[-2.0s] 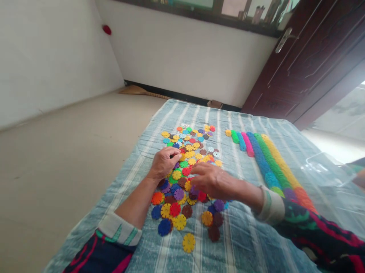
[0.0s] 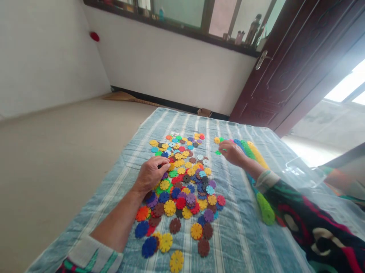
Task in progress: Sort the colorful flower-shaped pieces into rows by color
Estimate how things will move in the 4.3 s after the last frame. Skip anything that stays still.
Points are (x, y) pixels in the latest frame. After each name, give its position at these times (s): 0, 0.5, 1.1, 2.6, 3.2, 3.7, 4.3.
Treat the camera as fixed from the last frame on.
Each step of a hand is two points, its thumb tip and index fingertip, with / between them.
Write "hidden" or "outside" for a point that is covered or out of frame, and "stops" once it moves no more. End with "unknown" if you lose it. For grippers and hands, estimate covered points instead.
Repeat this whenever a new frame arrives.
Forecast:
green flower-shaped piece: (218, 152) (226, 149) (224, 150) (225, 147) hidden hidden hidden
right hand: (220, 150)/(219, 155) (228, 146)/(226, 149) (226, 147)/(224, 150) (226, 150)/(226, 149) (217, 153)/(215, 154) (156, 222)/(157, 222) (159, 221)/(161, 220)

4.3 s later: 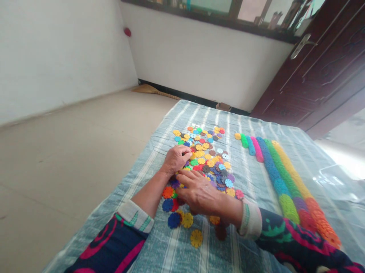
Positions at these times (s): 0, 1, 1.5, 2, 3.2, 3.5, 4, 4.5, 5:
green flower-shaped piece: hidden hidden (220, 159) (247, 143) (244, 143) hidden hidden hidden hidden
right hand: (180, 199)/(182, 199) (176, 194)/(178, 195) (226, 156)/(224, 161) (252, 140)/(250, 146) (245, 147)/(243, 144) (235, 150)/(233, 147) (190, 178)/(195, 176) (189, 178)/(195, 178) (190, 179)/(191, 179)

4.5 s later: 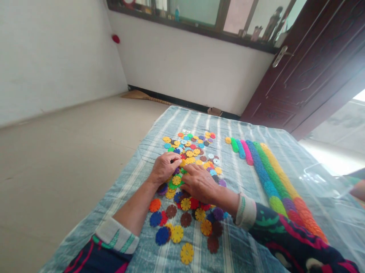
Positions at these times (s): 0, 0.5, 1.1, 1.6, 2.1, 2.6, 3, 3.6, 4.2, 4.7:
green flower-shaped piece: hidden hidden hidden hidden hidden hidden hidden (176, 179) (176, 181) (223, 151)
right hand: (180, 187)/(186, 187) (182, 189)/(182, 189) (232, 147)/(230, 148) (238, 147)/(236, 147) (238, 148)/(235, 147) (214, 157)/(211, 159) (176, 185)/(176, 183) (180, 181)/(184, 183) (175, 183)/(178, 181) (225, 150)/(223, 153)

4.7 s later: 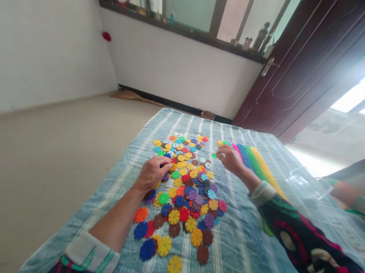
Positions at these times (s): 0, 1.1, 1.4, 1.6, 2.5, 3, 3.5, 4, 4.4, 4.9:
green flower-shaped piece: (214, 155) (226, 152) (226, 152) hidden hidden hidden hidden hidden hidden hidden
green flower-shaped piece: (164, 199) (164, 199) (164, 199) (164, 199) (162, 199) (184, 180) (228, 154) stops
right hand: (216, 155)/(215, 158) (227, 155)/(224, 154) (227, 155)/(224, 155) (219, 159)/(216, 158) (159, 205)/(169, 204) (188, 177)/(190, 184) (231, 151)/(230, 156) (231, 153)/(231, 156) (227, 156)/(225, 153) (228, 156)/(226, 152)

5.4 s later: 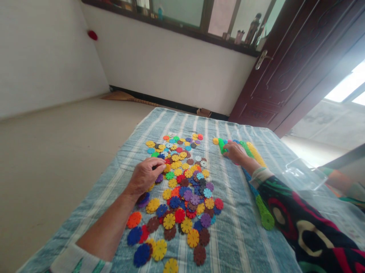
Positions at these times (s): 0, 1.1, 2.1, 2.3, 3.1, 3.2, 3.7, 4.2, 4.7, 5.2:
yellow flower-shaped piece: hidden hidden hidden hidden (197, 160) (206, 154) (215, 140) stops
left hand: (167, 165)/(165, 169) (166, 167)/(165, 170) (170, 171)/(168, 173) (169, 171)/(168, 172) (191, 157)/(187, 161) (201, 151)/(197, 155) (212, 140)/(211, 142) (210, 140)/(210, 141) stops
right hand: (224, 154)/(224, 151) (215, 199)/(212, 200) (214, 203)/(209, 205) (213, 203)/(209, 206) (208, 203)/(209, 202) (207, 203)/(209, 202) (202, 203)/(207, 201) (195, 206)/(203, 201) (190, 206)/(199, 200) (190, 205)/(200, 200)

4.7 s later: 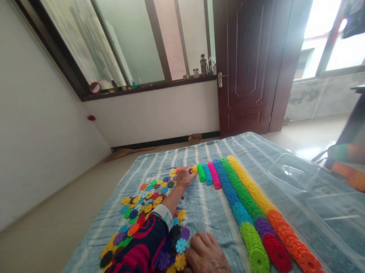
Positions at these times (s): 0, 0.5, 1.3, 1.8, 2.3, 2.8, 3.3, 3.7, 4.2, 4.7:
yellow flower-shaped piece: hidden hidden hidden (161, 217) (179, 189) (195, 171) stops
left hand: (193, 175)/(193, 175) (193, 174)/(193, 174) (161, 203)/(164, 206) (160, 220)/(159, 219) (176, 189)/(179, 188) (192, 173)/(195, 172) (193, 172)/(195, 169) (178, 184)/(179, 186) (166, 219)/(161, 223) (170, 219)/(165, 221)
right hand: (177, 272)/(188, 259) (177, 271)/(188, 258) (188, 267)/(189, 269) (187, 269)/(189, 270) (182, 267)/(188, 267) (178, 265)/(189, 263) (178, 266)/(188, 262) (184, 268)/(189, 269) stops

